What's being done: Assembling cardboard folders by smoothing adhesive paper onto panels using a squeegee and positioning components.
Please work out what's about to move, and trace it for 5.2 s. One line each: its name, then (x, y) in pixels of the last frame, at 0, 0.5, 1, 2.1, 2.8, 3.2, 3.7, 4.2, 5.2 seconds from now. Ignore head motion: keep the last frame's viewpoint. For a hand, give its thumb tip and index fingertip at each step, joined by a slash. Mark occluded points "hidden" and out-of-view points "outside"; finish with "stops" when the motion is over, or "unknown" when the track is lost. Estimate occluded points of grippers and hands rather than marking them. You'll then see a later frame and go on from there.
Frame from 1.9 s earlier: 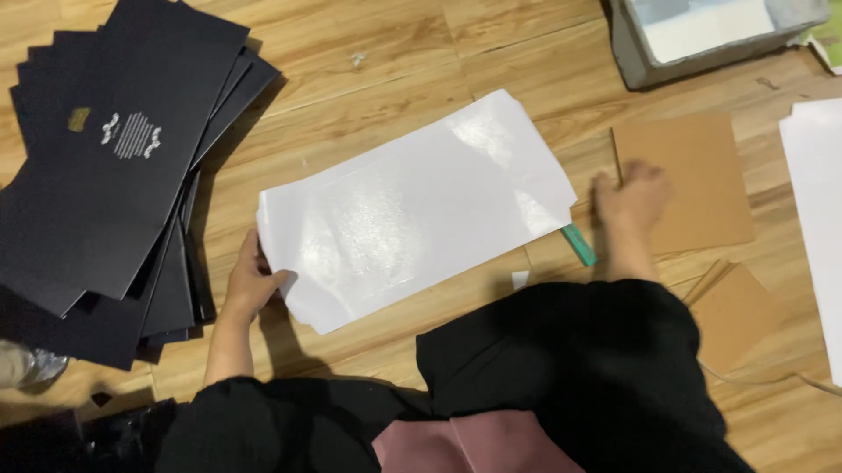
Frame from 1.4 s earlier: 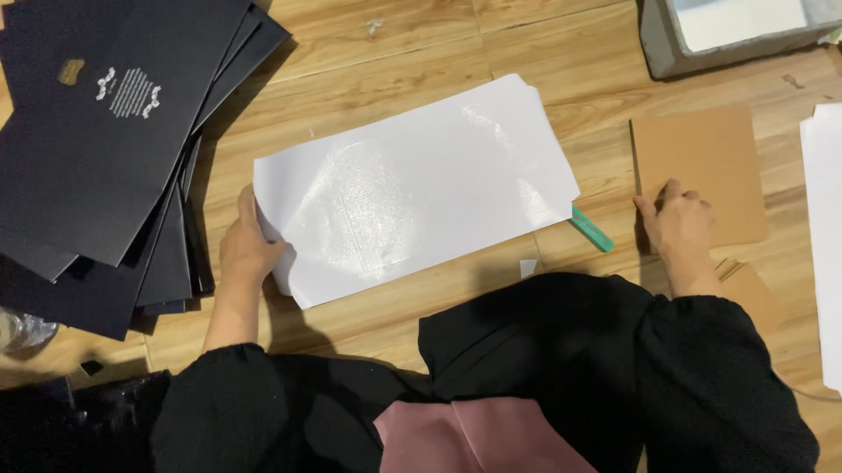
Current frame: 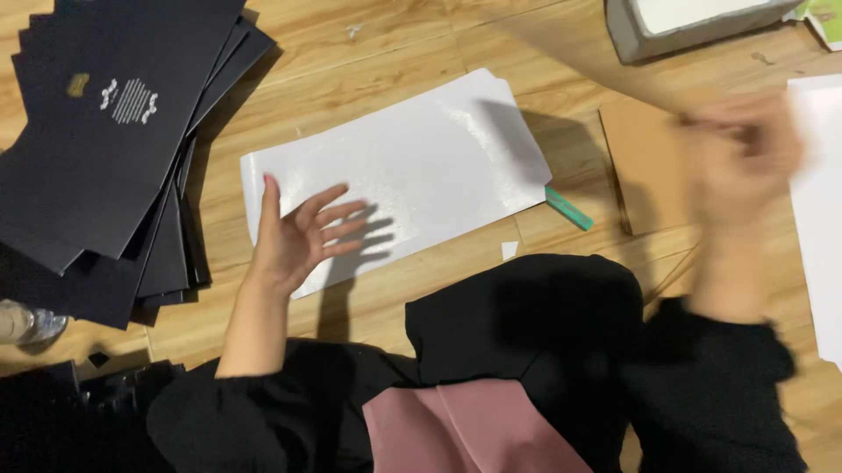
large square brown cardboard panel: (618, 72) (387, 165) (382, 162) (379, 165) (379, 163) (387, 174) (392, 178) stops
left hand: (265, 178)/(344, 185) (335, 204)/(315, 173) (336, 216)/(326, 195) (322, 226)/(310, 196) (325, 230)/(310, 195) (335, 236)/(320, 204) (344, 235)/(329, 204) stops
right hand: (704, 125)/(702, 127) (461, 173)/(469, 150) (452, 163)/(462, 154) (458, 177)/(451, 153) (460, 178)/(455, 155) (463, 183)/(459, 162) (466, 187)/(463, 168) stops

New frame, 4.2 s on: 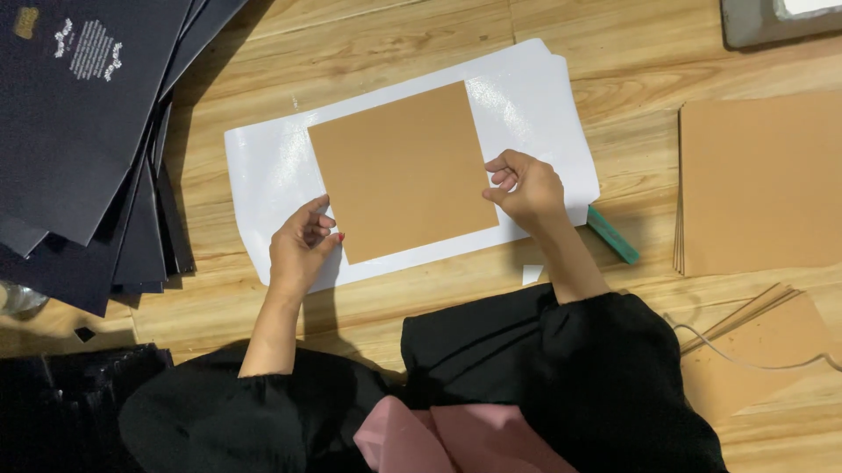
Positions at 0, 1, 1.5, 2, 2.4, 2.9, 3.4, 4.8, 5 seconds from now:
large square brown cardboard panel: (404, 172) (405, 172) (404, 174) (404, 174) (405, 176) (405, 175) (397, 191) stops
narrow brown cardboard panel: (763, 352) (763, 352) (763, 352) (763, 352) (763, 352) (763, 352) (763, 352) (764, 373) (751, 364)
green squeegee: (610, 235) (610, 235) (610, 235) (610, 235) (610, 235) (610, 235) (613, 242) (647, 248) (647, 248)
left hand: (340, 238)/(327, 202) (338, 237)/(328, 202) (338, 238)/(327, 204) (340, 239)/(328, 205) (340, 239)/(329, 205) (360, 233)/(351, 177) (437, 238)/(431, 190) (417, 253)/(432, 208) (417, 253)/(431, 206)
right hand: (491, 196)/(491, 172) (491, 196)/(489, 173) (488, 198)/(489, 174) (487, 199)/(489, 174) (490, 197)/(488, 158) (491, 194)/(485, 158) (609, 249)/(635, 233) (705, 340)/(813, 376) (704, 340)/(799, 361)

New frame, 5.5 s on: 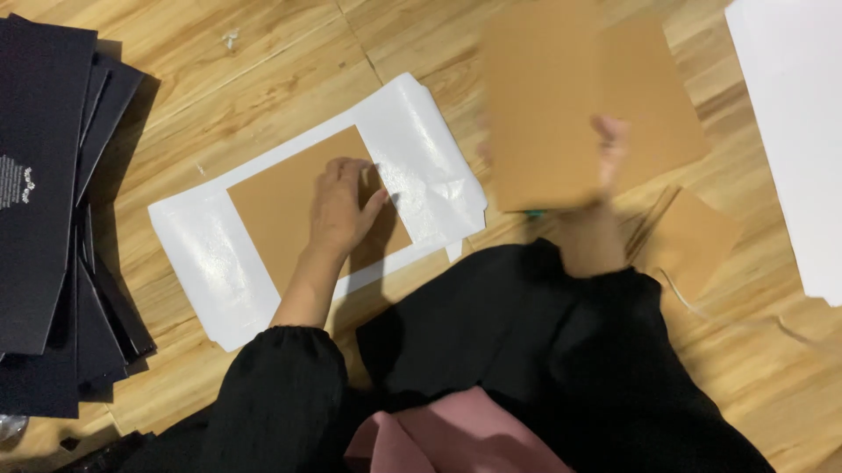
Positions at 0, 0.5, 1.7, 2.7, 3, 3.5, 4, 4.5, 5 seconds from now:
narrow brown cardboard panel: (543, 102) (495, 74) (422, 156) stops
left hand: (381, 195)/(365, 169) (369, 161)/(372, 141) (401, 200)/(376, 150) (407, 206)/(376, 155) stops
right hand: (584, 173)/(569, 153) (532, 96)/(545, 91) (456, 160)/(459, 145) stops

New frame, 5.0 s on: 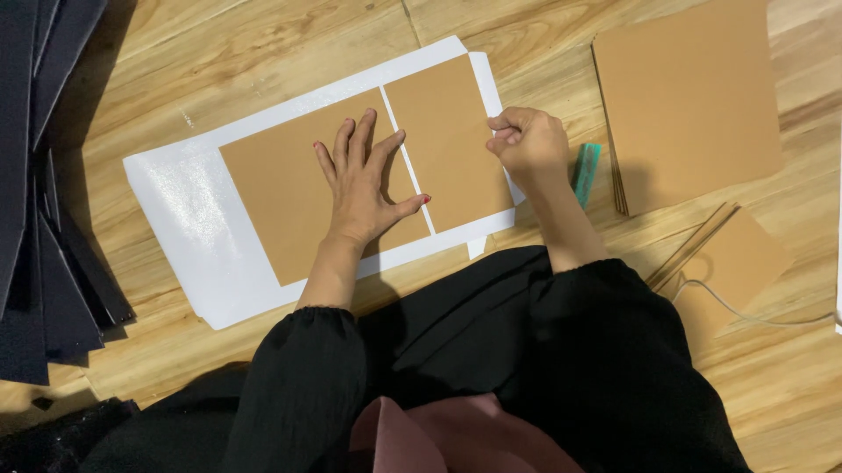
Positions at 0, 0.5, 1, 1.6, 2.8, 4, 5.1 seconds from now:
glossy white adhesive paper with dark reverse: (322, 183) (322, 183) (322, 183) (322, 183) (393, 139) (387, 136) (387, 136)
large square brown cardboard panel: (325, 185) (325, 185) (325, 185) (325, 185) (385, 141) stops
narrow brown cardboard panel: (449, 143) (449, 144) (448, 145) (450, 150) (503, 97) (497, 87) (497, 87)
narrow brown cardboard panel: (722, 276) (722, 276) (722, 276) (722, 276) (760, 295) (270, 190) (266, 192)
left hand: (428, 199)/(403, 136) (428, 198)/(403, 137) (428, 199)/(404, 137) (395, 232)/(351, 166) (194, 198)/(212, 201) (227, 230)/(194, 191) (247, 250)/(213, 193)
right hand: (496, 145)/(491, 127) (494, 145)/(491, 128) (496, 144)/(491, 130) (651, 115)/(657, 103) (776, 288)/(816, 239) (300, 183)/(307, 162) (310, 184)/(306, 165)

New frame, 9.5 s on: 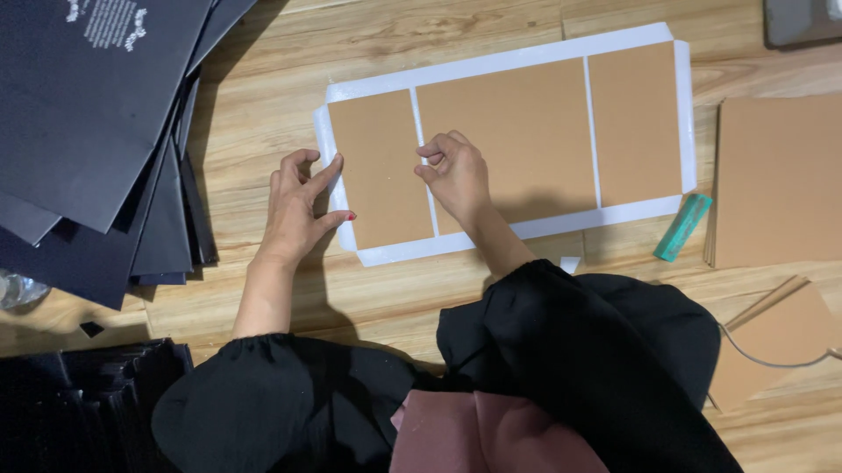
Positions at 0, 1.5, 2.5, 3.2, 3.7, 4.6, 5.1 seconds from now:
glossy white adhesive paper with dark reverse: (505, 145) (421, 142) (421, 142) (417, 135) (423, 135) (416, 127) (420, 128)
large square brown cardboard panel: (507, 145) (425, 140) (415, 148) stops
narrow brown cardboard panel: (635, 125) (472, 268) (479, 261) stops
narrow brown cardboard panel: (382, 169) (388, 15) (380, 15) stops
green squeegee: (683, 226) (683, 226) (683, 226) (683, 226) (683, 226) (520, 271) (508, 189)
left hand: (352, 218)/(339, 159) (463, 184)/(465, 138) (441, 144)/(497, 90) (433, 114)/(469, 26) (501, 193)/(514, 142) (479, 174)/(500, 150) (480, 167)/(489, 153)
right hand: (421, 169)/(422, 155) (504, 227)/(555, 190) (512, 226)/(523, 169) (508, 231)/(513, 167) (583, 221)/(586, 200) (530, 280)/(524, 268) (513, 209)/(513, 199)

